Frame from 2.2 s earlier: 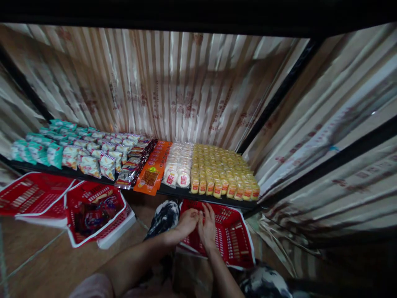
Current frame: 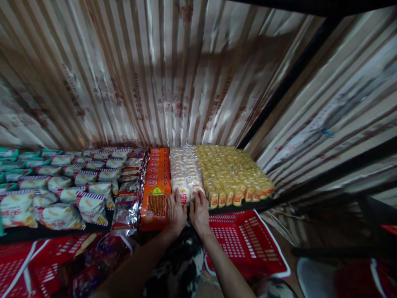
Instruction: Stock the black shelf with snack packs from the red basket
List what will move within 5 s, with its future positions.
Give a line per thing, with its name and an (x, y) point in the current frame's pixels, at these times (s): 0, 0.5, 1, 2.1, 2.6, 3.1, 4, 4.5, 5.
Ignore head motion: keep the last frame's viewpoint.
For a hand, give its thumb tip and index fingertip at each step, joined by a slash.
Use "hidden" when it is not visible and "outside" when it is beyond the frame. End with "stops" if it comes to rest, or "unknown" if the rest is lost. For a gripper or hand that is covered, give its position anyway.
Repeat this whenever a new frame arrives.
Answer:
left hand: (183, 204)/(178, 190) (173, 201)/(176, 190) (176, 179)/(173, 172) (173, 163)/(170, 158) (174, 157)/(173, 154) unknown
right hand: (192, 203)/(192, 192) (183, 197)/(193, 189) (184, 197)/(193, 188) (184, 196)/(192, 188) (183, 196)/(193, 186) (184, 196)/(193, 187) (184, 195)/(195, 189) (176, 195)/(177, 185) (154, 180)/(153, 168)

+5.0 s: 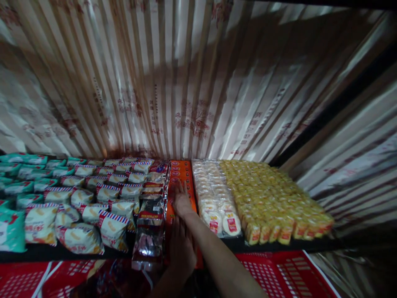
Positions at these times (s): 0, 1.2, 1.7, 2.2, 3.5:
left hand: (191, 236)/(189, 217) (194, 239)/(190, 222) (196, 238)/(191, 222) (210, 289)/(206, 264) unknown
right hand: (177, 200)/(175, 185) (172, 198)/(169, 184) (248, 238)/(240, 223) outside/(288, 274) outside

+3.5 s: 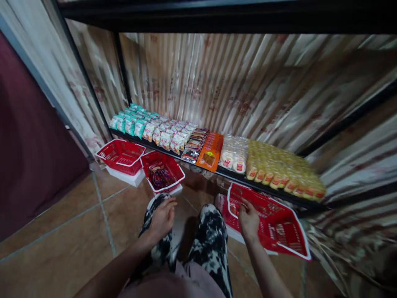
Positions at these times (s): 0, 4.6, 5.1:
right hand: (241, 206)/(241, 200) (172, 193)/(172, 193) (175, 194)/(174, 194)

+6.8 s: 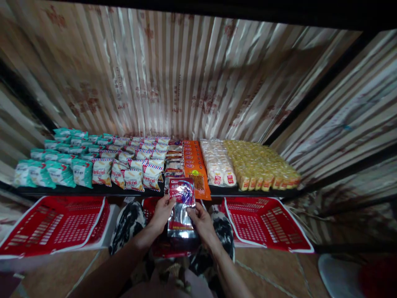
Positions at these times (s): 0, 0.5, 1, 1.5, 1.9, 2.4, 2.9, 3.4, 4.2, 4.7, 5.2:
red and silver foil snack pack: (181, 207) (182, 191) (181, 192) (181, 185) (181, 185) (181, 185) (176, 196) (166, 198) (168, 215) (168, 213) (168, 207)
left hand: (178, 197)/(178, 199) (178, 190)/(175, 185) (177, 184)/(171, 180) (176, 177)/(172, 174) (176, 177)/(172, 174) (177, 176)/(171, 175) (169, 184)/(160, 182) (159, 189)/(152, 184) (163, 202)/(156, 196) (163, 201)/(158, 196) (165, 197)/(159, 193)
right hand: (188, 208)/(186, 204) (188, 192)/(186, 189) (189, 185)/(188, 184) (178, 147)/(177, 144) (168, 152)/(171, 146) (168, 154)/(172, 148) (169, 163)/(172, 154) (172, 178)/(171, 168) (176, 191)/(172, 183) (172, 182)/(171, 177) (171, 178)/(170, 172)

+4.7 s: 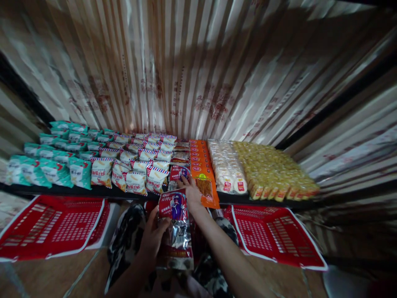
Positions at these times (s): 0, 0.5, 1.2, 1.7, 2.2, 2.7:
red and silver foil snack pack: (175, 228) (175, 223) (199, 239) (194, 196) (182, 175) (179, 175)
left hand: (170, 215)/(163, 206) (171, 211)/(164, 202) (195, 232)/(186, 213) (185, 205)/(178, 187) (185, 191)/(184, 176) (182, 189)/(181, 176)
right hand: (178, 189)/(176, 182) (176, 184)/(176, 176) (211, 232)/(202, 227) (198, 192)/(199, 187) (186, 166)/(194, 156) (185, 168)/(188, 158)

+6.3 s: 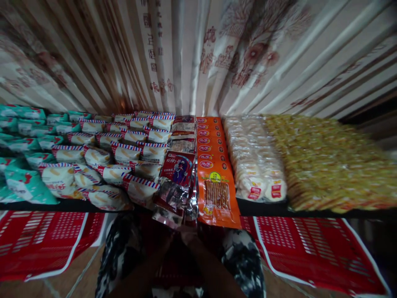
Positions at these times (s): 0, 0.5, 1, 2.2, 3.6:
red and silver foil snack pack: hidden hidden (172, 270) (192, 197) (191, 169)

